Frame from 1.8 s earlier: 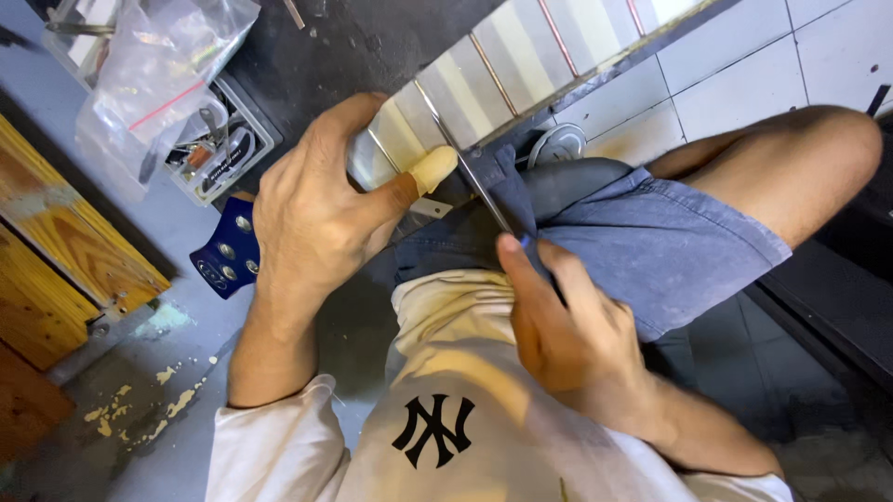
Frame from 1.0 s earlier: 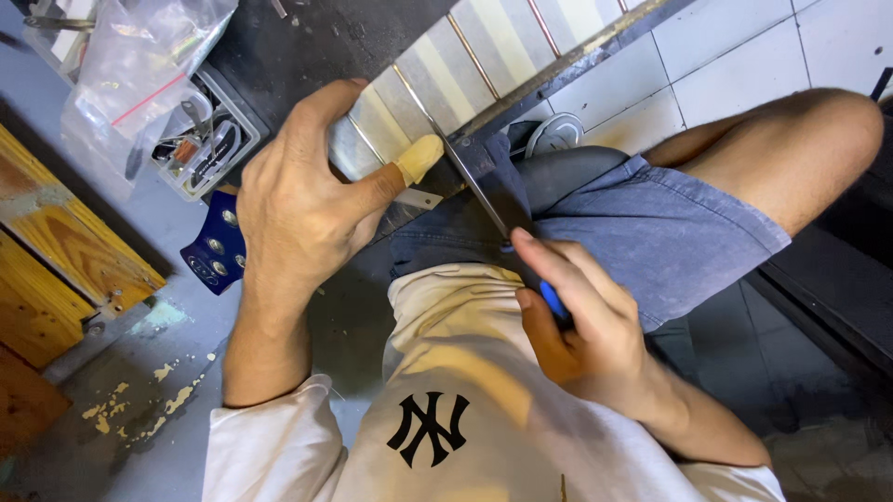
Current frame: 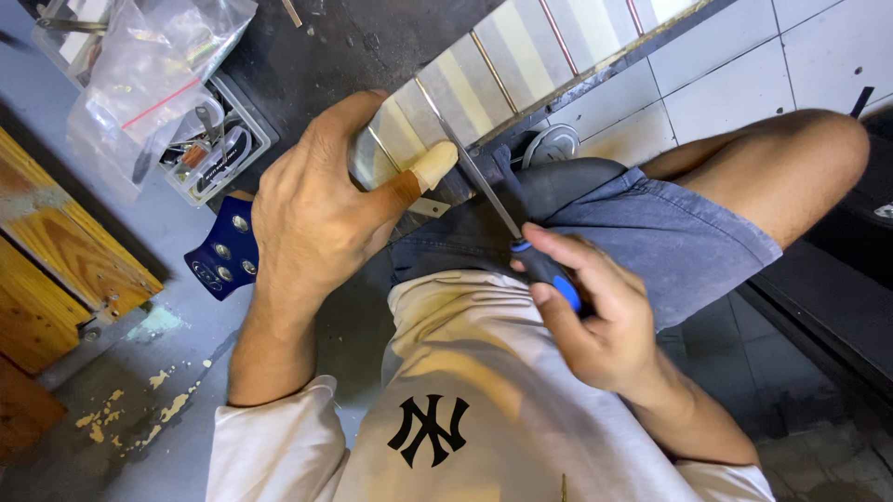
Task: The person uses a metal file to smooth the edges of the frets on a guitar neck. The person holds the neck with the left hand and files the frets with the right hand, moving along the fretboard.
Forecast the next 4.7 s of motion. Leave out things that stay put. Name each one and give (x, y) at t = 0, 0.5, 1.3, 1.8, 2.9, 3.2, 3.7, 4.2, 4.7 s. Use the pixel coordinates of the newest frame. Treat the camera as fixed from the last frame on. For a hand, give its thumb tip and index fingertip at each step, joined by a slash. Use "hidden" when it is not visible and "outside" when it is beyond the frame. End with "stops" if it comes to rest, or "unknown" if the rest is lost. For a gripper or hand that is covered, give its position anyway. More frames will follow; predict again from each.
metal file with black and blue handle: (508, 226) (497, 207) (470, 165) (467, 162) (484, 188) (470, 167) (467, 162) (480, 179) (499, 211)
left hand: (409, 173)/(373, 105) (409, 170)/(376, 105) (417, 174)/(377, 106) (411, 173)/(374, 106) (405, 172)/(382, 114) (407, 168)/(383, 120) (407, 170)/(375, 105) (405, 177)/(379, 112) (403, 174)/(395, 195)
right hand: (533, 279)/(531, 228) (527, 270)/(519, 220) (511, 256)/(495, 194) (512, 244)/(499, 177) (521, 269)/(505, 202) (505, 260)/(485, 188) (508, 242)/(489, 175) (519, 253)/(503, 190) (527, 274)/(515, 215)

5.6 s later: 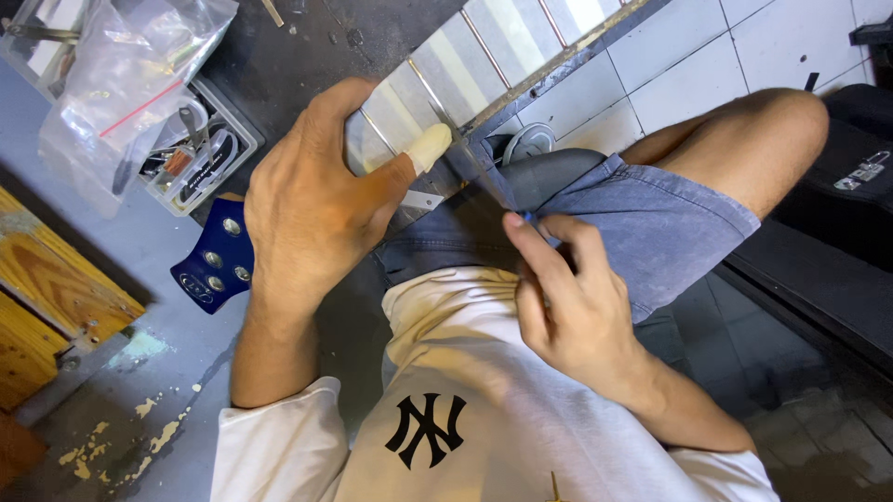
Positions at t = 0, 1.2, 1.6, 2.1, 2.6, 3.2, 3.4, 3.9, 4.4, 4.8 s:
metal file with black and blue handle: (505, 204) (450, 123) (491, 182) (458, 134) (454, 149) (462, 135) (490, 178) (506, 210) (463, 150) (446, 117)
guitar with taped neck and blue headstock: (486, 50) (497, 58) (491, 67) (495, 62) stops
left hand: (403, 163)/(381, 116) (407, 150)/(382, 103) (412, 153)/(388, 110) (412, 146)/(402, 123) (417, 145)/(397, 149) (408, 152)/(416, 134) (406, 151)/(404, 141) (409, 149)/(375, 97) (405, 151)/(387, 112) (408, 153)/(407, 131)
right hand: (540, 269)/(518, 221) (488, 229)/(472, 150) (522, 257)/(512, 209) (501, 221)/(496, 154) (498, 230)/(490, 162) (505, 227)/(501, 163) (527, 259)/(521, 194) (543, 276)/(537, 225) (509, 243)/(497, 176) (498, 231)/(471, 151)

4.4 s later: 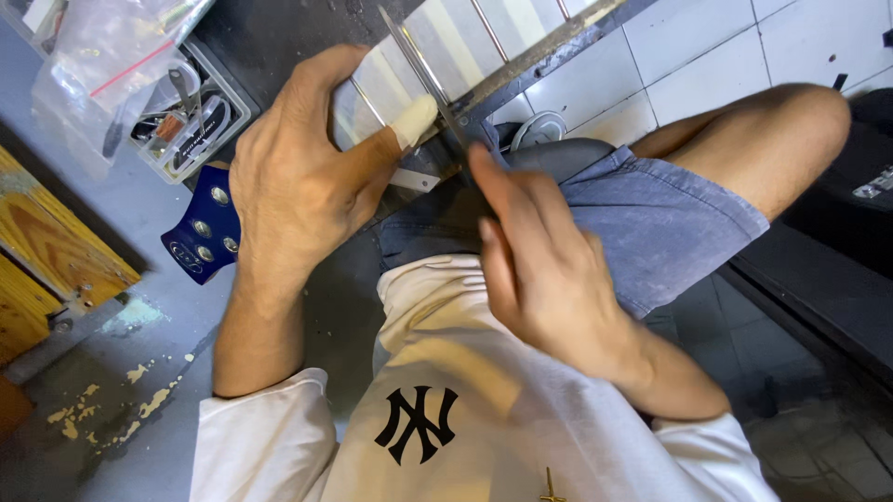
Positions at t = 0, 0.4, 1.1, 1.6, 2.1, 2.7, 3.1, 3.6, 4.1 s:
metal file with black and blue handle: (453, 128) (438, 93) (478, 160) (480, 166) (488, 180) (523, 116) (498, 168) (450, 96) (473, 135)
left hand: (394, 127)/(375, 84) (398, 131)/(396, 105) (403, 137)/(388, 107) (399, 138)/(392, 109) (402, 133)/(379, 91) (398, 130)/(383, 124) (389, 134)/(364, 63) (395, 134)/(393, 102) (400, 127)/(399, 128)
right hand: (498, 229)/(487, 158) (488, 217)/(462, 130) (513, 252)/(501, 178) (514, 256)/(505, 186) (521, 262)/(509, 195) (543, 211)/(550, 126) (542, 239)/(532, 174) (518, 200)/(481, 112) (545, 239)/(500, 151)

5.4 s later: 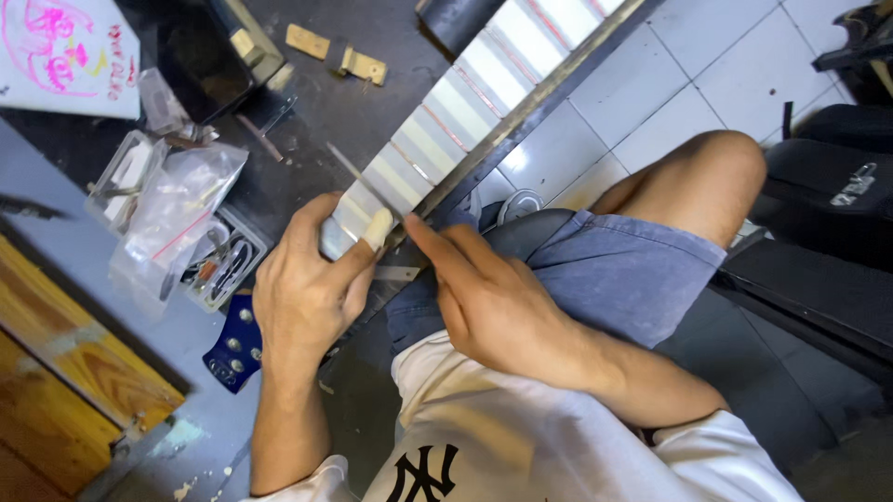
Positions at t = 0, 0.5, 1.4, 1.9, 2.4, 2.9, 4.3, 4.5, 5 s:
metal file with black and blue handle: (395, 212) (402, 226) (415, 237) (438, 243) (391, 215) (403, 227) (406, 230) (454, 236) (459, 262)
left hand: (371, 248)/(375, 241) (373, 253)/(370, 244) (373, 253)/(371, 245) (379, 250)/(354, 224) (376, 249)/(353, 217) (379, 248)/(365, 232) (380, 244)/(350, 256) (382, 247)/(356, 247) (359, 266)/(380, 263)
right hand: (453, 282)/(417, 221) (460, 285)/(421, 232) (468, 294)/(436, 242) (487, 301)/(467, 245) (445, 284)/(412, 226) (455, 288)/(421, 229) (463, 283)/(432, 230) (500, 295)/(480, 242) (504, 317)/(482, 266)

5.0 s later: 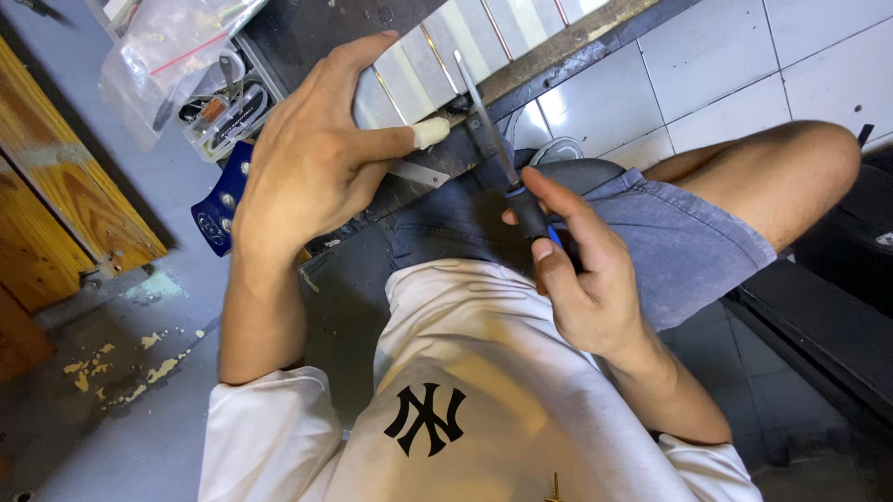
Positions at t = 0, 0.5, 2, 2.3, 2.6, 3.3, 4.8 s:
metal file with black and blue handle: (507, 165) (507, 188) (496, 161) (460, 85) (499, 157) (486, 136) (459, 70)
left hand: (390, 140)/(416, 142) (419, 113)/(384, 54) (409, 108)/(416, 117) (414, 113)/(420, 113) (420, 125)/(405, 92) (423, 117)/(404, 90) (413, 116)/(414, 112)
right hand: (540, 239)/(532, 177) (541, 251)/(528, 195) (534, 233)/(519, 168) (504, 179)/(485, 103) (541, 227)/(521, 162) (524, 218)/(509, 141) (502, 150)/(489, 77)

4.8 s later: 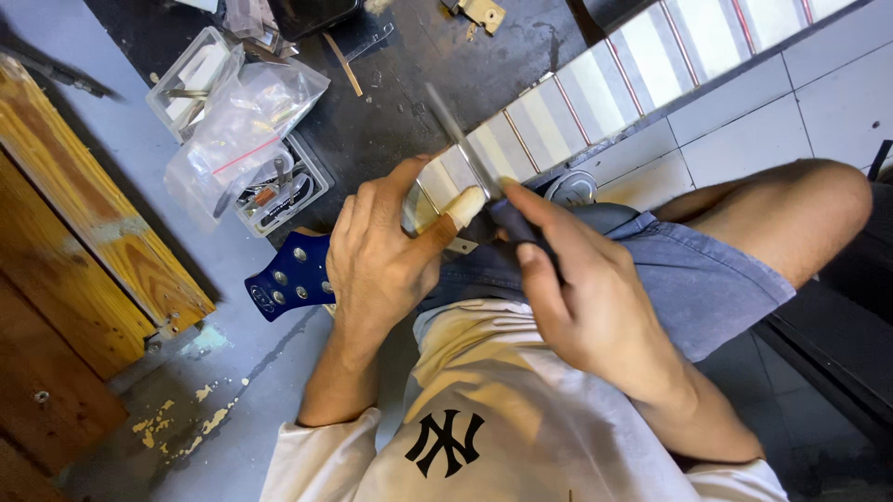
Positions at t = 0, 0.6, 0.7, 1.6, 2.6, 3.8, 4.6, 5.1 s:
metal file with black and blue handle: (488, 185) (507, 210) (531, 247) (497, 203) (509, 186) (532, 259) (502, 216) (494, 199)
right hand: (529, 255)/(516, 189) (545, 276)/(532, 215) (565, 305)/(556, 249) (532, 273)/(521, 211) (537, 259)/(530, 200) (564, 314)/(555, 260) (537, 283)/(527, 226) (528, 265)/(516, 209)

